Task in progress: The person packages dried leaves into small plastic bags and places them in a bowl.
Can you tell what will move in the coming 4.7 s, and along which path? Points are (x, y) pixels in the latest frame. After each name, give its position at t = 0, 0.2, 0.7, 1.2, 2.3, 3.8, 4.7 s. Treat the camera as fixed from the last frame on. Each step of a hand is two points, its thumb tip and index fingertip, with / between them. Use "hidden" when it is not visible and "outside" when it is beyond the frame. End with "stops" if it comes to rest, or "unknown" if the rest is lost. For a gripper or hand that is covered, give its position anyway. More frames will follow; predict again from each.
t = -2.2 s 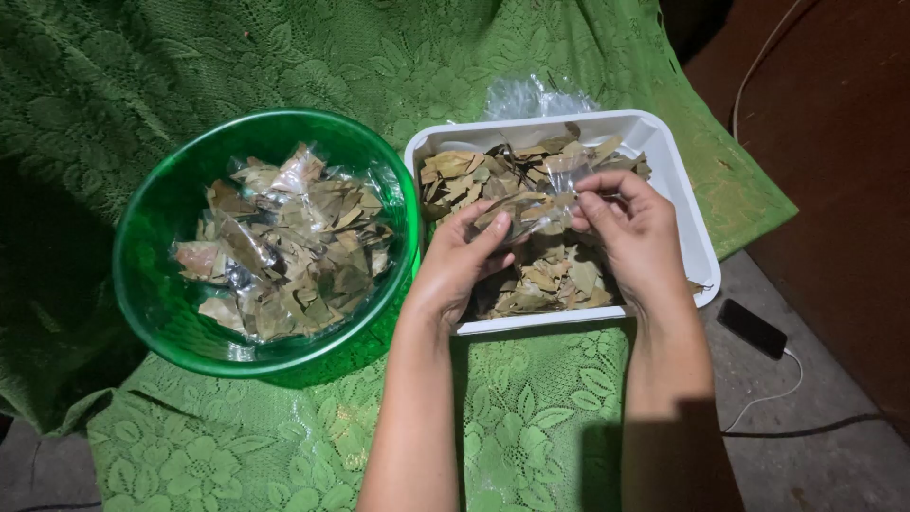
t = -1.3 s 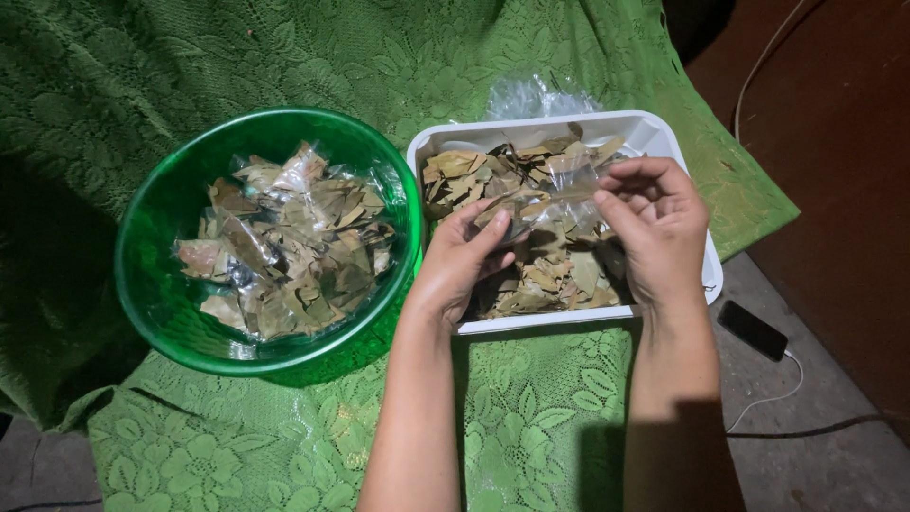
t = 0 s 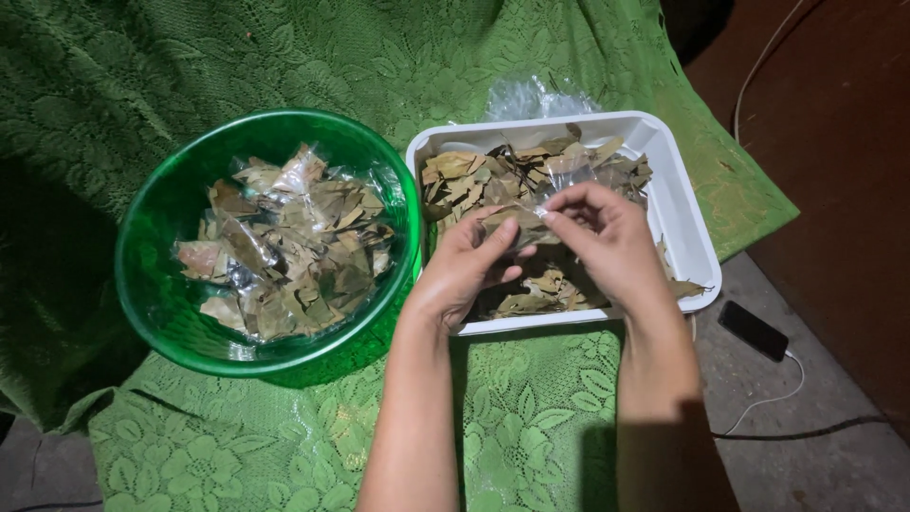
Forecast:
small clear plastic bag of dried leaves: (518, 225) (517, 225) (515, 220) (513, 206) (529, 223) (523, 227) (521, 220)
left hand: (514, 218)/(512, 211) (513, 217)/(511, 210) (522, 229)/(512, 215) (503, 209)/(493, 201) (526, 233)/(515, 219) stops
right hand: (547, 223)/(548, 209) (551, 214)/(537, 205) (547, 211)/(555, 195) (543, 257)/(548, 231) (561, 200)/(585, 185) (539, 224)/(557, 202) (534, 223)/(551, 193)

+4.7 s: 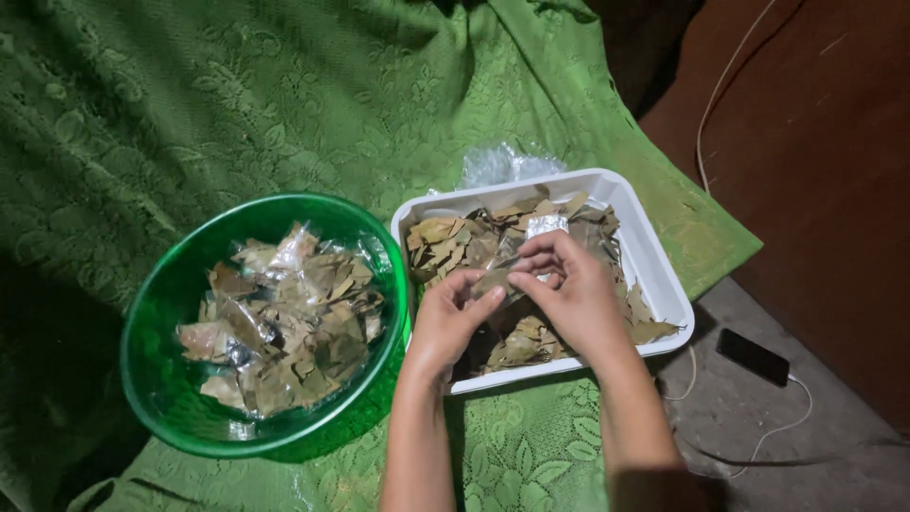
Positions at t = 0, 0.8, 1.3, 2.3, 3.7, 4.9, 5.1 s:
small clear plastic bag of dried leaves: (499, 279) (501, 283) (502, 287) (475, 260) hidden hidden hidden
small clear plastic bag: (546, 228) (546, 228) (546, 228) (546, 228) (523, 278) (556, 257) (548, 271)
left hand: (507, 296)/(497, 278) (522, 302)/(515, 288) (511, 310)/(513, 298) (469, 268)/(462, 253) (511, 270)/(497, 250) (551, 261)/(523, 234) (542, 267)/(541, 256)
right hand: (510, 281)/(522, 253) (502, 279)/(510, 255) (515, 279)/(512, 256) (533, 260)/(535, 229) (539, 306)/(530, 290) (583, 248)/(584, 232) (552, 262)/(557, 238)

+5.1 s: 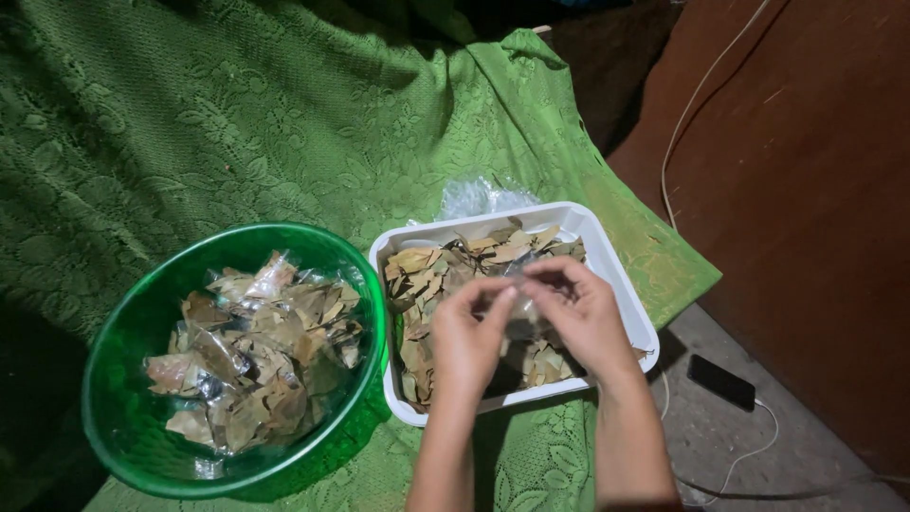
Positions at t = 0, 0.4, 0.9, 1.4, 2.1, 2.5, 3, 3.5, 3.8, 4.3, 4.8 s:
small clear plastic bag: (518, 302) (507, 306) (456, 286) (458, 284) (480, 294) (486, 297) (490, 296) (495, 299) (490, 296) (484, 293) (476, 290)
olive-green dried leaf: hidden hidden hidden hidden (531, 282) (520, 293) (505, 289) (499, 296) (490, 292) (482, 290) hidden
left hand: (511, 298)/(510, 288) (492, 310)/(492, 290) (420, 271)/(420, 275) (420, 270)/(420, 275) (455, 287)/(453, 287) (458, 287)/(456, 288) (458, 291)/(457, 289) (468, 297)/(467, 288) (467, 292)/(468, 285) (449, 282)/(444, 269) (438, 281)/(433, 264)
right hand: (521, 293)/(525, 270) (512, 289)/(509, 277) (510, 318)/(515, 310) (476, 348)/(470, 337) (539, 278)/(535, 259) (537, 300)/(525, 269) (525, 304)/(509, 288) (519, 285)/(535, 259) (505, 288)/(529, 253) (515, 275)/(523, 247) (512, 349)/(505, 334)

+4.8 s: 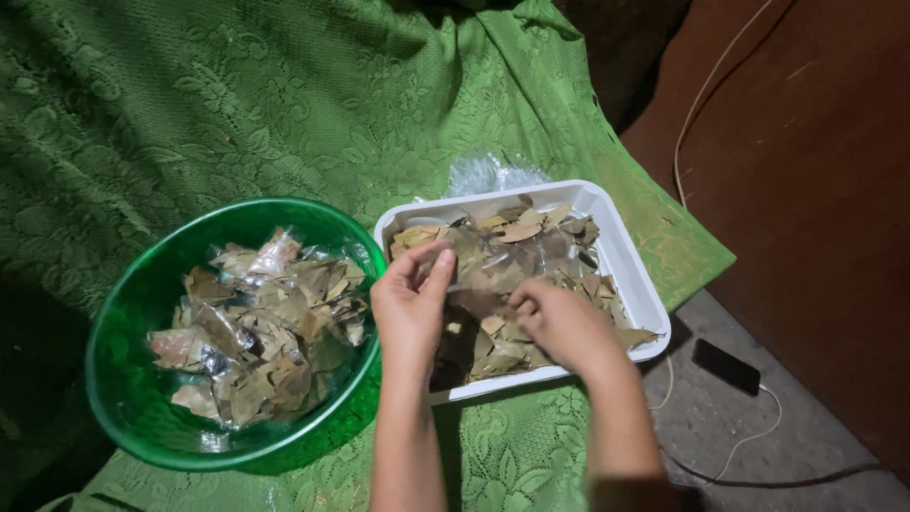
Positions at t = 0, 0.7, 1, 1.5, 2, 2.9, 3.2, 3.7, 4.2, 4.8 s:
small clear plastic bag: (488, 270) (496, 271) (504, 274) (520, 282) (506, 277) (516, 272) (517, 276) stops
tan dried leaf: hidden (548, 257) (545, 256) (529, 269) (508, 269) hidden hidden hidden hidden hidden
left hand: (449, 259)/(443, 243) (461, 261)/(455, 248) (468, 269)/(465, 254) (510, 280)/(509, 271) (492, 271)/(490, 260) (469, 261)/(467, 257) (473, 260)/(472, 258) (480, 272)/(475, 263) stops
right hand: (522, 331)/(515, 315) (563, 272)/(553, 247) (560, 260)/(554, 241) (552, 280)/(534, 257) (521, 277)/(527, 250) (573, 252)/(578, 238) (564, 258)/(567, 243) (559, 264)/(558, 251) (557, 266)/(556, 254) (543, 275)/(550, 260)

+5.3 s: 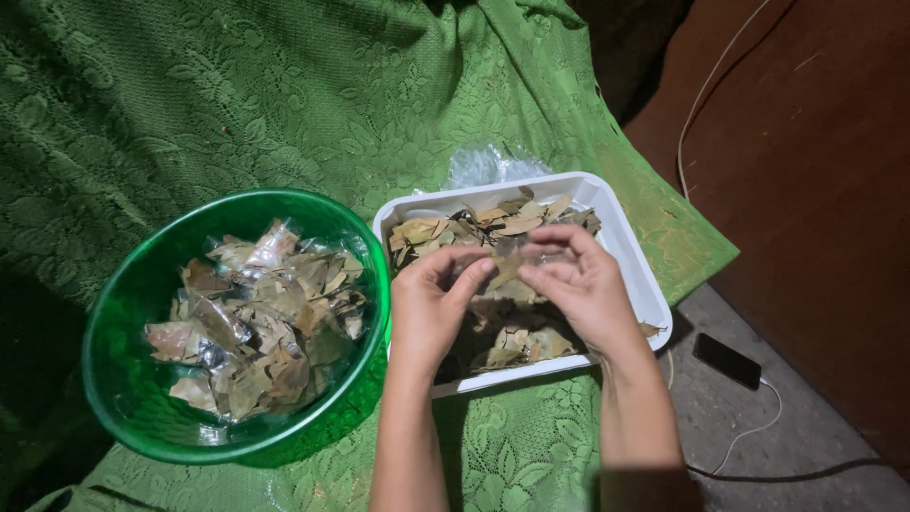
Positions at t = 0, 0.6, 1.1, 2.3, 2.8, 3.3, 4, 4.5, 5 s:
small clear plastic bag: (506, 273) (497, 266) (490, 262) (487, 262) (498, 268) (497, 262) (493, 262) stops
left hand: (491, 266)/(485, 256) (512, 285)/(489, 296) (469, 247)/(473, 279) (439, 245)/(449, 259) (483, 255)/(484, 281) (459, 246)/(452, 277) (475, 245)/(473, 281) (470, 250)/(471, 275) (487, 260)/(479, 265)
right hand: (521, 273)/(534, 234) (505, 262)/(521, 266) (516, 256)/(519, 265) (526, 270)/(532, 253) (515, 274)/(519, 244) (543, 255)/(541, 238) (526, 257)/(534, 240) (521, 260)/(532, 245) (516, 262)/(540, 242)

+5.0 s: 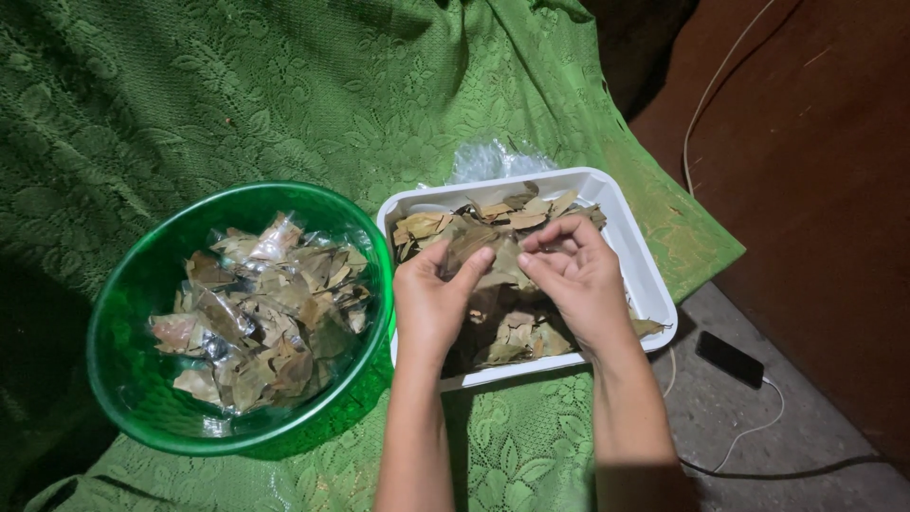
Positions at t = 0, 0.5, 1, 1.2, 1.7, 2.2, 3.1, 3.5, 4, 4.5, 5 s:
small clear plastic bag: (492, 257) (493, 256) (499, 261) (497, 260) (493, 258) (463, 248) (491, 254) (505, 259) (512, 266) (513, 273) (510, 275)
left hand: (490, 256)/(482, 261) (498, 256)/(489, 260) (480, 249)/(477, 242) (478, 251)/(475, 242) (496, 257)/(482, 241) (445, 238)/(419, 229) (458, 244)/(445, 237) (479, 253)/(467, 246) (494, 263)/(482, 251) (508, 271)/(497, 264) (508, 268)/(497, 267)
right hand: (519, 258)/(544, 237) (506, 263)/(544, 229) (524, 252)/(543, 228) (514, 253)/(535, 227) (508, 259)/(526, 234) (482, 296)/(475, 279) (540, 251)/(545, 231) (555, 245)/(545, 233) (538, 254)/(557, 235) (532, 266)/(534, 237) (521, 269)/(529, 258)

